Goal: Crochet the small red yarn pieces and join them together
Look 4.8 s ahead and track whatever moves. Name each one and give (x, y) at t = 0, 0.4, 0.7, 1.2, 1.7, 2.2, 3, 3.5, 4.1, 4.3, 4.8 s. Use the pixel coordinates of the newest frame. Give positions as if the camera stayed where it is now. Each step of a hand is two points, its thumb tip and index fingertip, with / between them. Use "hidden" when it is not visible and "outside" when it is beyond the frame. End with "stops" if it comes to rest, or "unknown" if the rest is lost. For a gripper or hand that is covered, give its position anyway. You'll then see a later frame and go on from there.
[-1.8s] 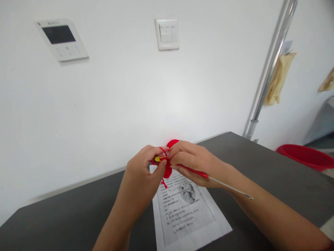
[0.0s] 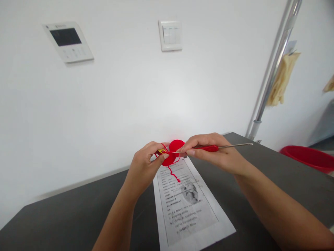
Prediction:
red-handled crochet hook: (207, 149) (208, 160) (203, 146) (201, 161) (197, 164) (189, 176) (207, 163) (205, 154) (203, 166) (206, 159) (207, 153)
red crocheted piece with yellow stitch marker: (168, 159) (169, 159) (170, 166) (166, 166) (167, 166) (165, 165) (145, 172) (149, 177) (168, 171) (165, 168) (165, 168)
left hand: (166, 152)/(172, 150) (167, 154)/(175, 151) (171, 158)/(171, 151) (164, 156)/(168, 152) (171, 157)/(169, 139) (170, 156)/(171, 140) (156, 164)/(169, 149) (161, 171)/(168, 157) (178, 166)/(175, 147) (169, 157)/(171, 146) (167, 158)/(167, 151)
right hand: (187, 151)/(182, 156) (190, 160)/(184, 166) (187, 151)/(181, 151) (181, 164)/(171, 164) (176, 163)/(170, 164) (170, 168)/(167, 170) (187, 169)/(178, 166) (191, 160)/(187, 159) (181, 167)/(179, 169) (183, 162)/(178, 160) (190, 157)/(188, 154)

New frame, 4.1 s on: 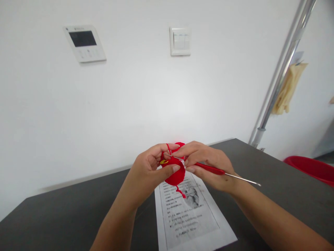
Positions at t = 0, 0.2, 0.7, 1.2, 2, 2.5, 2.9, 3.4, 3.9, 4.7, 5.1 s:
red-handled crochet hook: (210, 169) (213, 163) (213, 156) (222, 160) (213, 178) (201, 167) (210, 149) (208, 171) (211, 167) (207, 176) (214, 168)
red crocheted piece with yellow stitch marker: (174, 172) (171, 169) (171, 169) (173, 169) (178, 163) (168, 154) (170, 160) (172, 170) (173, 167) (168, 178) (162, 175)
left hand: (185, 168)/(181, 148) (175, 158)/(178, 147) (173, 159)/(174, 152) (173, 159)/(175, 153) (181, 155)/(176, 140) (166, 149)/(164, 135) (170, 154)/(171, 143) (176, 163)/(177, 150) (178, 158)/(176, 144) (174, 167)/(180, 155) (173, 164)/(179, 147)
right hand: (187, 169)/(185, 171) (189, 164)/(185, 162) (196, 160)/(195, 156) (199, 161)/(196, 166) (187, 167)/(181, 162) (182, 162)/(176, 159) (189, 151)/(188, 153) (187, 168)/(176, 166) (187, 164)/(180, 164) (183, 175)/(177, 170) (189, 170)/(182, 167)

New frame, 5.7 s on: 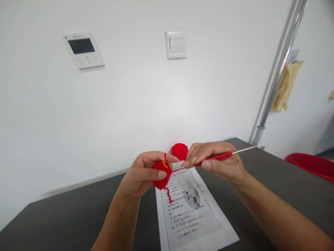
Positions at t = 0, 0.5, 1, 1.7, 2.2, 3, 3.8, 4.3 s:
red-handled crochet hook: (216, 158) (199, 150) (195, 147) (187, 147) (187, 176) stops
red crocheted piece with yellow stitch marker: (161, 175) (166, 169) (172, 161) (168, 160) (171, 155) (184, 157) (182, 158) (183, 152)
left hand: (167, 175)/(172, 161) (175, 170)/(169, 166) (175, 160)/(172, 161) (170, 155)/(168, 161) (170, 148)/(170, 152) (171, 151)/(175, 146) (174, 147)/(173, 152) (154, 142)/(153, 139)
right hand: (201, 168)/(196, 165) (190, 146)/(187, 151) (187, 142)/(184, 144) (173, 149)/(186, 163) (175, 148)/(172, 155) (180, 147)/(182, 153) (180, 148)/(181, 153) (185, 143)/(183, 147)

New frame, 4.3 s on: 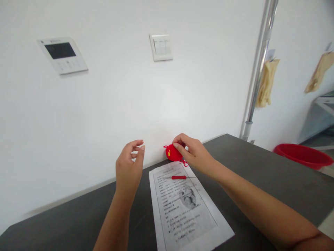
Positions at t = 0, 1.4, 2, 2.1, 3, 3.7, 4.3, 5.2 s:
red crocheted piece with yellow stitch marker: (174, 153) (173, 157) (171, 158) (172, 159) (170, 163) (168, 163) (167, 167) (170, 165)
left hand: (144, 145)/(143, 142) (167, 156)/(165, 169) (164, 155)/(165, 157) (164, 154)/(165, 158) (164, 156)/(164, 168) (159, 151)/(160, 167) (160, 149)/(162, 162) (165, 156)/(166, 165)
right hand: (176, 144)/(173, 148) (170, 147)/(175, 159) (170, 151)/(173, 158) (170, 153)/(173, 159) (168, 157)/(171, 164) (167, 159)/(170, 164) (168, 161)/(174, 169) (169, 158)/(175, 168)

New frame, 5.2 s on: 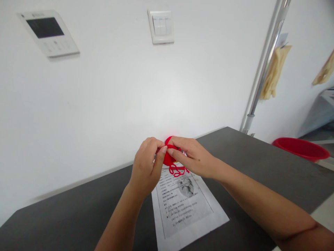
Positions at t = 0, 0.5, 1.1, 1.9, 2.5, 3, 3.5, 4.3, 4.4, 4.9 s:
red crocheted piece with yellow stitch marker: (169, 156) (168, 157) (170, 162) (166, 160) (162, 153) (167, 155) (166, 155) (166, 152) (166, 149) (169, 152)
left hand: (163, 147)/(165, 155) (162, 146)/(156, 160) (165, 147)/(160, 161) (165, 144)/(160, 159) (157, 140)/(150, 159) (165, 144)/(162, 157) (166, 142)/(161, 153) (162, 139)/(159, 152) (157, 136)/(161, 152) (166, 142)/(162, 154)
right hand: (168, 149)/(174, 158) (165, 148)/(172, 158) (167, 149)/(181, 160) (167, 148)/(174, 160) (162, 151)/(175, 159) (165, 145)/(173, 156) (162, 147)/(170, 156) (166, 142)/(171, 152) stops

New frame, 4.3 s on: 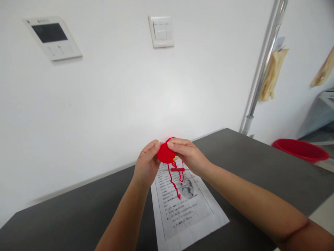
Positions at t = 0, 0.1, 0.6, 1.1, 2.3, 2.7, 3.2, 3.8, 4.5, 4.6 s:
red crocheted piece with yellow stitch marker: (166, 153) (167, 150) (170, 153) (165, 147) (162, 143) (166, 146) (165, 146) (163, 150) (168, 156) (165, 151)
left hand: (162, 140)/(159, 154) (158, 137)/(162, 153) (166, 143)/(163, 155) (163, 141)/(166, 150) (169, 145)/(168, 151) (175, 150)/(175, 149) (172, 148)/(173, 147) (157, 138)/(164, 150) (163, 140)/(161, 163) (159, 139)/(159, 160)
right hand: (166, 144)/(171, 154) (168, 141)/(169, 152) (167, 143)/(170, 152) (167, 141)/(165, 155) (167, 142)/(170, 153) (167, 142)/(175, 153) (168, 138)/(175, 151) (163, 150)/(171, 158) (168, 141)/(176, 160) (168, 140)/(170, 160)

